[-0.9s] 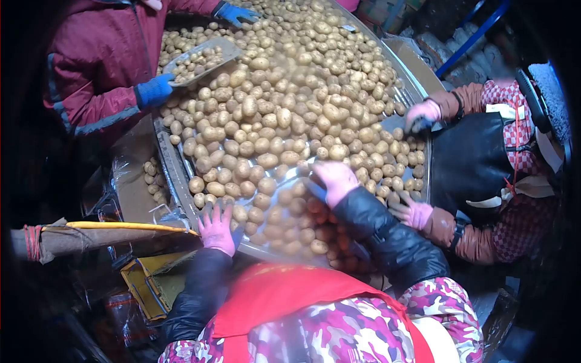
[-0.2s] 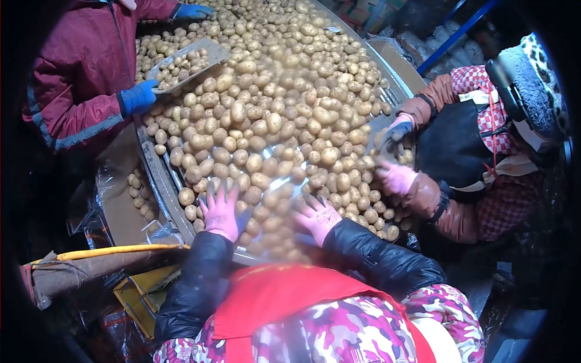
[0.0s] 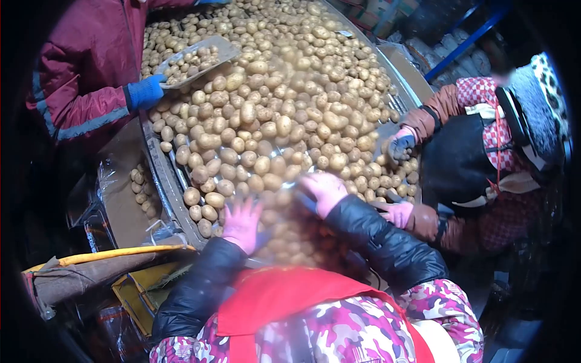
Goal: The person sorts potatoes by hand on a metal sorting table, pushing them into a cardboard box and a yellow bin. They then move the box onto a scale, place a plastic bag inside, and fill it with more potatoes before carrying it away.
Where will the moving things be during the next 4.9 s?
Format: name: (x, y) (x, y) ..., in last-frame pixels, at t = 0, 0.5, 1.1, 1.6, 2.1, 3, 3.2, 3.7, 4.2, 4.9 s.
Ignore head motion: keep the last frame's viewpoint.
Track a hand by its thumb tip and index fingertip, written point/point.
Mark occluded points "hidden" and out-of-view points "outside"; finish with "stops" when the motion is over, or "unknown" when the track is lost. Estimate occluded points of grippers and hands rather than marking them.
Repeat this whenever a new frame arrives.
small brown potato: hidden hidden hidden hidden hidden (199, 295) (186, 303) hidden hidden hidden
batch of loose potatoes: (286, 213) (236, 181) (255, 204) (247, 212) (249, 216) (229, 226) (245, 233) (300, 236) (294, 232) (308, 222)
left hand: (271, 232)/(260, 202) (270, 250)/(273, 228) (248, 244)/(241, 227) (212, 188)/(210, 171) unknown
right hand: (298, 199)/(297, 184) (253, 149)/(253, 142) (269, 162)/(273, 154) (281, 217)/(273, 213) (288, 236)/(280, 217) (238, 267)/(224, 249) (264, 252)/(246, 234) (317, 230)/(320, 204) (307, 213)/(306, 191) (316, 182)/(323, 157)

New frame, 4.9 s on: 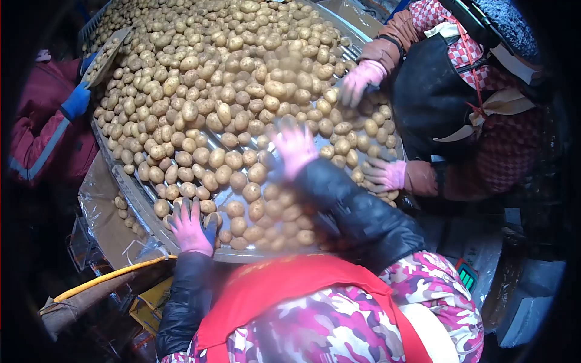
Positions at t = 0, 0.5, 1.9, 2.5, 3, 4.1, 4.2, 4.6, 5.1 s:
batch of loose potatoes: (272, 204) (248, 203) (237, 198) (255, 196) (295, 210) (257, 190) (260, 187) (246, 192) (282, 192)
left hand: (213, 220)/(195, 200) (213, 220)/(195, 201) (210, 218)/(194, 202) (211, 218)/(193, 203) (211, 220)/(194, 203) (208, 219)/(194, 204) (207, 219)/(194, 205) (233, 216)/(232, 196) (235, 234)/(237, 217)
right hand: (270, 160)/(270, 131) (258, 214)/(252, 189) (242, 181)/(235, 166) (266, 126)/(266, 118) (358, 219)/(358, 216) (280, 138)/(276, 128) (283, 140)/(280, 130) (244, 169)/(239, 154) (313, 104)/(320, 88)

